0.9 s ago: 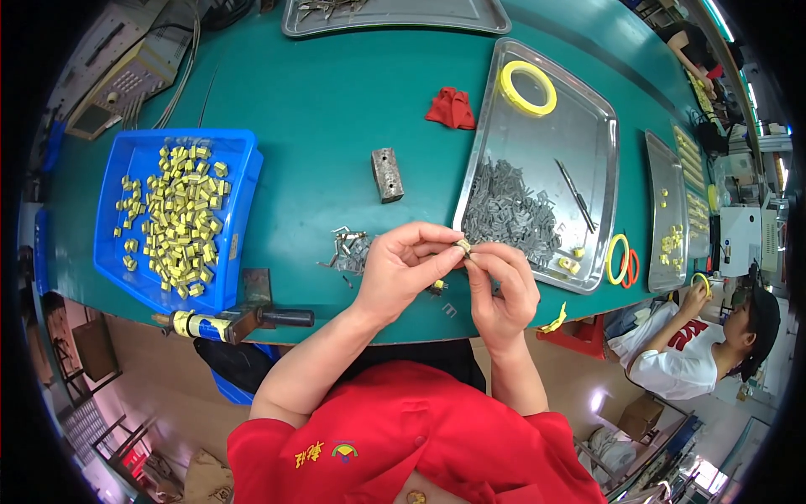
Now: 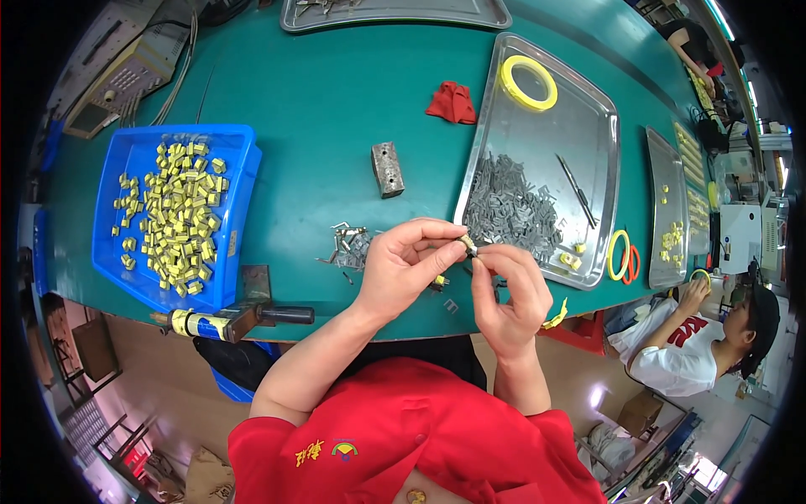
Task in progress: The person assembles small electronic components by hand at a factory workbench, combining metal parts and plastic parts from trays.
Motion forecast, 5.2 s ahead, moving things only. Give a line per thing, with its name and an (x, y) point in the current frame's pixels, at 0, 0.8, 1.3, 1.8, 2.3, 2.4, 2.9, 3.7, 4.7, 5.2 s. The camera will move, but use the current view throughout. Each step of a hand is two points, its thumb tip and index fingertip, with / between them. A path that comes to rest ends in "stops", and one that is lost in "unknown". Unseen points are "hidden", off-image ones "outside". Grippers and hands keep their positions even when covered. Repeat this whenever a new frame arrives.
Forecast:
small yellow-taped transformer bobbin: (469, 244) (468, 247) (469, 248) (472, 251) (463, 246) (462, 245) (453, 239) (458, 234) (455, 234) (463, 242)
left hand: (453, 250)/(461, 230) (456, 256)/(462, 238) (458, 258)/(464, 241) (458, 260)/(464, 247) (467, 284)/(473, 237) (467, 293)/(478, 248) (442, 242)/(448, 227) (452, 248)/(456, 219) (451, 249)/(454, 220) (455, 256)/(460, 228)
right hand: (478, 261)/(485, 258) (475, 263)/(481, 260) (464, 266)/(476, 263) (464, 276)/(473, 264) (464, 299)/(467, 269) (465, 306)/(467, 276) (480, 214)/(486, 200) (489, 215)/(495, 209) (480, 227)/(488, 219) (473, 253)/(478, 247)

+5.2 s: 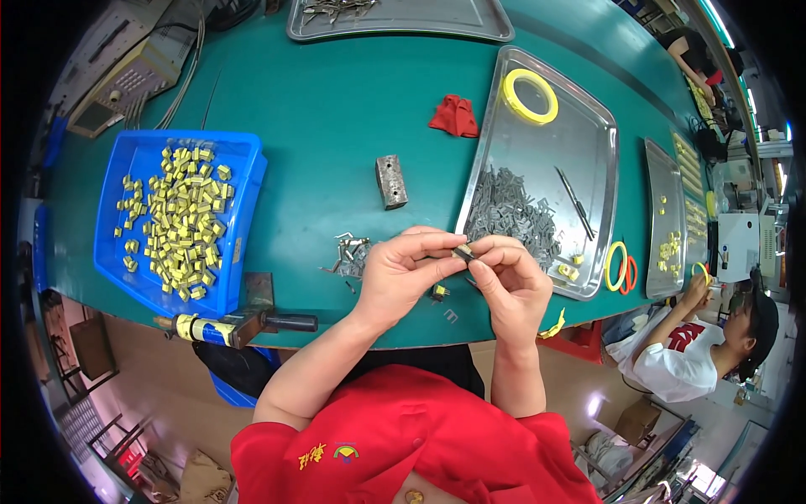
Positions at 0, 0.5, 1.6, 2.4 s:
right hand: (472, 264)/(478, 258) (473, 265)/(480, 259) (470, 268)/(480, 262) (488, 268)/(499, 262)

